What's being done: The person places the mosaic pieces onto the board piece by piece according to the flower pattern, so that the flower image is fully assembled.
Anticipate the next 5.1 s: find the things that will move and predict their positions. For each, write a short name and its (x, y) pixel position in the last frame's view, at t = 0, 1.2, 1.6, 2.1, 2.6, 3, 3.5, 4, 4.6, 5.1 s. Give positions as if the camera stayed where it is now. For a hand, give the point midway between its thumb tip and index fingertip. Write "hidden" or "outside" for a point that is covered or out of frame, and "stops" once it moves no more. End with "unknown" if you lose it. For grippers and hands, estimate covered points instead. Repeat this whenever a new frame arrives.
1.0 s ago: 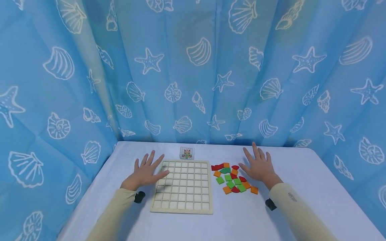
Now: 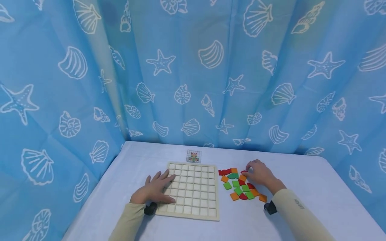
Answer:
red quarter-circle mosaic piece: (244, 172) (242, 166) (234, 164) (222, 165) (213, 164) (204, 167) (200, 168) (198, 173) stops
right hand: (245, 171) (241, 165) (234, 162) (223, 162) (214, 161) (206, 163) (202, 166) (200, 169) stops

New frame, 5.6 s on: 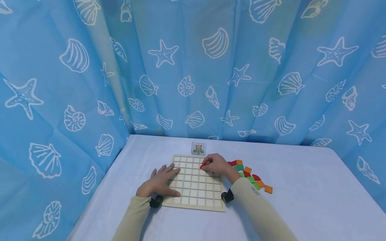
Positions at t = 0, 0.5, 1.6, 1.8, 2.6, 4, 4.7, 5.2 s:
red triangle mosaic piece: (234, 163) (234, 163) (234, 163) (234, 163) (235, 163) (237, 158) (239, 158) (239, 154)
right hand: (205, 164) (205, 164) (235, 155) (236, 157) (235, 159) (238, 158) (239, 158) (239, 153)

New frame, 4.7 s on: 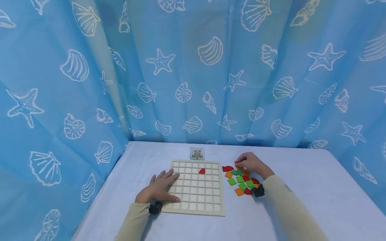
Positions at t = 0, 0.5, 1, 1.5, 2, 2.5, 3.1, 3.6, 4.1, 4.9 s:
red triangle mosaic piece: (237, 162) (238, 158) (232, 158) (216, 159) (205, 162) (198, 166) (195, 168) stops
right hand: (238, 162) (238, 157) (231, 156) (216, 158) (206, 161) (199, 165) stops

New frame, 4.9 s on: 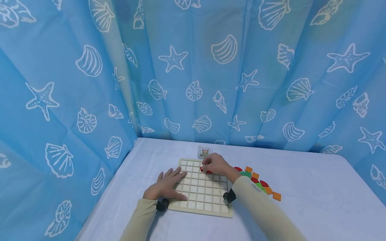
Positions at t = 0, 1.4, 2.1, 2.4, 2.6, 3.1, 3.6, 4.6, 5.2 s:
red quarter-circle mosaic piece: (238, 169) (238, 169) (234, 168) (233, 168) (233, 167) (233, 167) (233, 167) (233, 167) (234, 161)
right hand: (204, 165) (233, 163) (232, 167) (231, 167) (231, 168) (232, 168) (232, 167) (233, 167) (233, 161)

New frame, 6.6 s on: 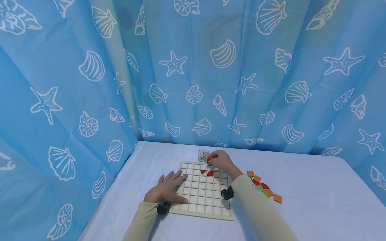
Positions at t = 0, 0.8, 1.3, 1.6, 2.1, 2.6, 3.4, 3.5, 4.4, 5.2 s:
red quarter-circle mosaic piece: (209, 161) (197, 168) (196, 170) stops
right hand: (211, 158) (199, 165) (199, 167) (199, 168) (198, 170) (205, 164) (202, 171) stops

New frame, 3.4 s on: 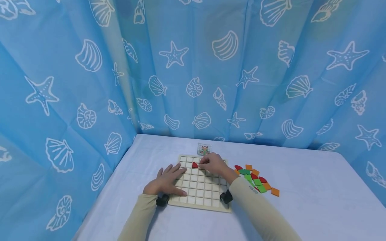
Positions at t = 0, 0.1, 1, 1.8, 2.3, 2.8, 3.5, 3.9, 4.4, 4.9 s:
right hand: (201, 164) (202, 164) (202, 165) (202, 163) (218, 156) (237, 158) (262, 168) (269, 176) (270, 182) (271, 188)

